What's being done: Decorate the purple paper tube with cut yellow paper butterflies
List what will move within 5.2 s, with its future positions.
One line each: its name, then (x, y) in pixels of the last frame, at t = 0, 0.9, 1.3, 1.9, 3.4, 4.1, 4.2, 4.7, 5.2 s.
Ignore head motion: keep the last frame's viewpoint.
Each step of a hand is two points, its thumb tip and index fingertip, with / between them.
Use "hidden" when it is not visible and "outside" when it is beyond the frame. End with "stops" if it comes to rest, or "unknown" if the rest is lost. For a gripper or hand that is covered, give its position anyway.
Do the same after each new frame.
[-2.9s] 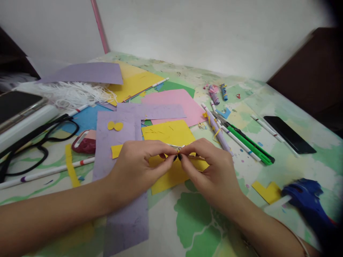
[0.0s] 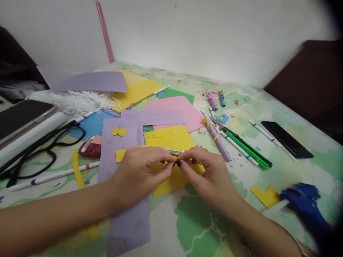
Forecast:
small yellow paper butterfly: (176, 159) (176, 160) (176, 159) (178, 158) (178, 160) (177, 160) (177, 160) (177, 159) (170, 185)
left hand: (171, 161)/(179, 163) (173, 165)/(178, 170) (172, 164)/(178, 166) (170, 162)/(179, 164) (175, 160)/(179, 158) (172, 162)/(178, 158) (172, 161)/(178, 157) (169, 159)/(178, 158) (160, 182)/(167, 185)
right hand: (182, 162)/(176, 165) (181, 162)/(176, 166) (182, 161)/(176, 165) (181, 159)/(177, 163) (182, 160)/(175, 165) (181, 160)/(174, 164) (181, 160)/(173, 164) (182, 160)/(176, 165) (178, 185)/(172, 187)

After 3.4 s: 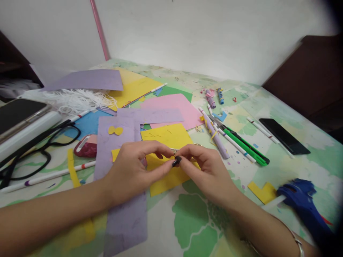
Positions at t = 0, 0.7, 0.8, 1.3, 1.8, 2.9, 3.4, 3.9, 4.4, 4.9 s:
small yellow paper butterfly: (175, 158) (175, 158) (175, 158) (174, 157) (167, 184) (167, 181) (171, 166) (172, 162) (172, 161) (171, 158)
left hand: (172, 159)/(176, 156) (169, 160)/(175, 156) (168, 159)/(175, 156) (166, 157)/(175, 157) (157, 181)/(165, 183) (159, 174)/(160, 182) (163, 158)/(165, 167) (164, 163)/(172, 173) (165, 160)/(166, 161) (170, 152)/(163, 149)
right hand: (179, 158)/(172, 163) (178, 158)/(171, 162) (178, 158)/(170, 162) (179, 158)/(174, 163) (175, 183)/(169, 185) (175, 181)/(171, 184) (174, 167)/(170, 172) (176, 163)/(172, 166) (175, 163)/(171, 166) (172, 163)/(171, 162)

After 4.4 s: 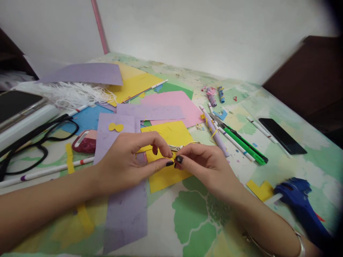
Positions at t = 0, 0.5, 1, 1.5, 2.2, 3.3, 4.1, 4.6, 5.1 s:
purple paper tube: (214, 133) (214, 133) (214, 133) (214, 133) (214, 133) (214, 133) (211, 119) (189, 126) (179, 136)
small yellow paper butterfly: (174, 158) (172, 155) (173, 153) (173, 153) (173, 154) (170, 149) hidden hidden hidden
left hand: (166, 157)/(168, 159) (171, 150)/(164, 146) (172, 150)/(165, 149) (173, 150)/(163, 147) (178, 154)/(166, 148) (169, 147)/(170, 151) (163, 134)/(164, 138) (167, 129)/(168, 130) (175, 138)/(174, 139)
right hand: (177, 160)/(172, 163) (173, 160)/(172, 159) (176, 158)/(174, 160) (174, 157)/(175, 155) (175, 153)/(177, 156) (207, 136)/(207, 135) (216, 135)/(211, 134) (191, 137)/(182, 131) (180, 144)/(183, 138)

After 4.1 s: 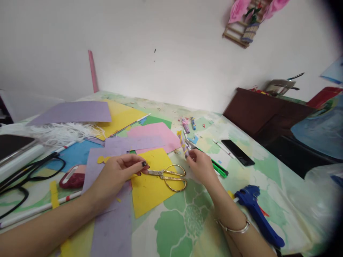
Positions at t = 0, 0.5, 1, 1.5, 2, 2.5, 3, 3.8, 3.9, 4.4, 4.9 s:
purple paper tube: (184, 145) (162, 154) (154, 163) (156, 165) (151, 157) (151, 158) (158, 161) (162, 166) stops
blue hot glue gun: (253, 206) (253, 206) (253, 206) (253, 206) (253, 206) (252, 201) (270, 223) (199, 217) (199, 217) stops
left hand: (146, 162)/(147, 165) (148, 158)/(149, 158) (154, 164)/(154, 165) (159, 169)/(157, 171) (151, 163)/(149, 163) (152, 164)/(148, 163) (152, 175)/(151, 174) (154, 182)/(154, 182) stops
right hand: (188, 158)/(185, 157) (165, 162)/(160, 158) (158, 169)/(162, 163) (157, 172)/(165, 167) (234, 192)/(237, 188) (248, 205)/(257, 208) (263, 245)/(238, 218) (194, 239)/(182, 223) (194, 238)/(184, 222) (190, 237)/(186, 219) (190, 235)/(186, 219)

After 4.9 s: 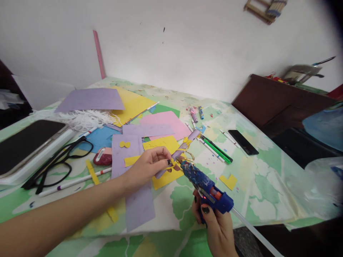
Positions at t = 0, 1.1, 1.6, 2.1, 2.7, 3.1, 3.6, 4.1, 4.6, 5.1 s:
purple paper tube: (180, 150) (179, 149) (180, 149) (179, 150) (180, 151) (184, 151) (186, 151) stops
blue hot glue gun: (207, 189) hidden (205, 190) (237, 188) (245, 185) (249, 185) stops
small yellow paper butterfly: (173, 162) (173, 161) (173, 162) (173, 162) (173, 163) (175, 166) (175, 170) stops
left hand: (171, 162)/(171, 162) (171, 161)/(170, 161) (171, 161)/(171, 162) (171, 161)/(170, 161) (174, 161)/(171, 163) (174, 166)/(172, 167) (175, 167)/(171, 166) (175, 168)/(169, 166) stops

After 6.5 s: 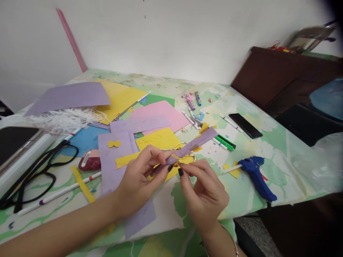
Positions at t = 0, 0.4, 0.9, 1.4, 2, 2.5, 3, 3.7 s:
purple paper tube: (186, 151) (187, 151) (190, 151) (173, 142) (166, 139) (162, 139) (166, 144) (172, 144)
left hand: (169, 167)/(161, 166) (167, 169)/(162, 169) (167, 170)/(164, 172) (168, 154)/(161, 151) (166, 151)/(163, 143) (164, 154)/(170, 146) (167, 165)/(174, 156) (174, 157)/(180, 152)
right hand: (182, 174)/(180, 167) (180, 174)/(178, 167) (181, 174)/(178, 168) (184, 167)/(177, 158) (189, 164)/(182, 160) (167, 173)/(167, 165) (168, 172)/(166, 169) (165, 164)/(167, 153)

